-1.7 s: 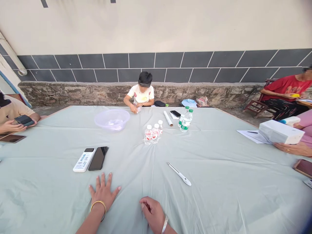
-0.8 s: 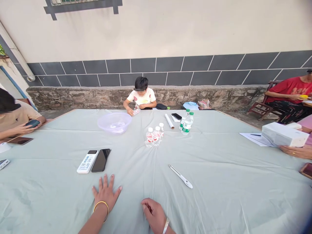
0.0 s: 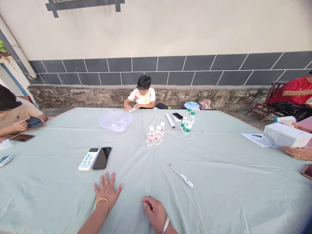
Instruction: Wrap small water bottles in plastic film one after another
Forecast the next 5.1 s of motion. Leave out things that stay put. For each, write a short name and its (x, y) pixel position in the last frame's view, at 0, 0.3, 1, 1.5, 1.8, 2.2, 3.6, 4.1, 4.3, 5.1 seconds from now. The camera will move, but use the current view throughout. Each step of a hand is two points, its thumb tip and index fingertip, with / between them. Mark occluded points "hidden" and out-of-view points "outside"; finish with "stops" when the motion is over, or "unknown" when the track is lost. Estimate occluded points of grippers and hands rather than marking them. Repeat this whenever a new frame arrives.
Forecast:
small water bottle with red label: (134, 109) (134, 109) (134, 109) (134, 109) (134, 109) (134, 109) (127, 133) (139, 188) stops
white utility knife: (182, 175) (182, 175) (182, 175) (182, 175) (182, 175) (182, 175) (182, 175) (182, 175) (182, 175) (153, 192)
piece of clear plastic film: hidden hidden hidden hidden hidden (138, 107) (127, 131) (138, 189) (141, 190) (142, 191)
right hand: (145, 203)/(142, 205) (145, 203)/(142, 205) (145, 203)/(141, 206) (145, 203)/(141, 205) (145, 203)/(142, 205) (145, 202)/(142, 204) (129, 147)/(133, 144) (143, 182)/(146, 179) (161, 179)/(163, 175) (158, 191)/(152, 190)

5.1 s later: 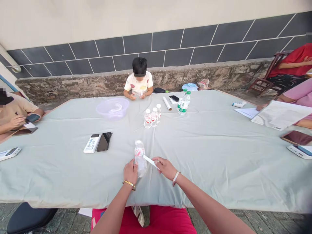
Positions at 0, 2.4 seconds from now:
white utility knife: (152, 162) (176, 151)
left hand: (135, 162)/(135, 159) (129, 156)/(129, 156)
right hand: (156, 162)/(151, 161) (147, 153)/(147, 149)

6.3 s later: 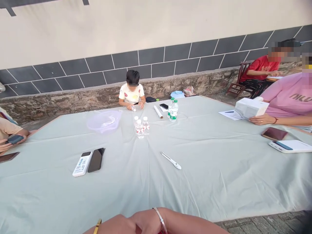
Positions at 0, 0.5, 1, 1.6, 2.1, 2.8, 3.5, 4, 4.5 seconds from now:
piece of clear plastic film: hidden (130, 209) (140, 198) (135, 214) (138, 198) (138, 194) (134, 177) (89, 135) (105, 125)

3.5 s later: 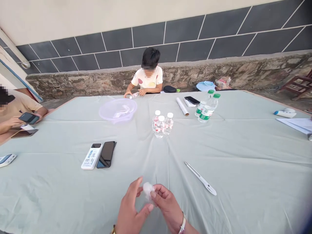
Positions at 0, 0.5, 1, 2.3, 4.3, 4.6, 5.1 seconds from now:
small water bottle with red label: (135, 95) (135, 95) (135, 95) (135, 95) (134, 133) (151, 185) (170, 205)
piece of clear plastic film: (149, 191) (100, 128) (118, 116) (118, 116) (118, 116) (118, 116) hidden
piece of clear plastic film: hidden hidden (143, 87) (143, 87) (136, 133) (151, 178) (166, 194)
left hand: (148, 203)/(145, 186) (111, 124)/(103, 122) (127, 127)/(124, 122) (124, 203)/(128, 194) (127, 207)/(130, 197) (143, 190)/(142, 182) (158, 186)/(153, 182)

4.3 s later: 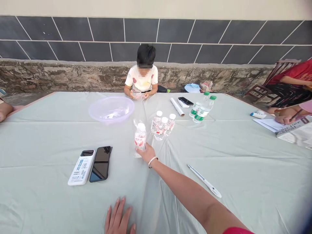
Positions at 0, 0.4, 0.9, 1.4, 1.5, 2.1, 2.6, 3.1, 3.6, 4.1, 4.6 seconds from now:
small water bottle with red label: (140, 139) (193, 230) outside outside outside hidden outside outside outside outside outside
white utility knife: (205, 181) (205, 181) (208, 184) (185, 184) outside outside stops
piece of clear plastic film: (140, 137) (166, 190) (179, 202) (171, 202) (171, 201) (172, 211) (164, 212) (172, 198) (176, 192) stops
left hand: (129, 221)/(131, 209) (151, 205)/(147, 192) (166, 196)/(157, 190) (157, 197)/(154, 194) (156, 197)/(154, 193) (153, 197)/(152, 207) (149, 196)/(145, 196) (188, 219)/(188, 215) (169, 193)/(159, 179) (164, 193)/(157, 180) (163, 191)/(158, 178)
right hand: (136, 148)/(140, 146) (155, 186)/(160, 192) (201, 182)/(202, 177) (177, 175)/(170, 175) (189, 206)/(181, 205) (185, 198)/(181, 185) (164, 201)/(164, 183) (165, 188)/(165, 176) (179, 176)/(177, 173) (178, 177)/(175, 181) (178, 173)/(176, 178)

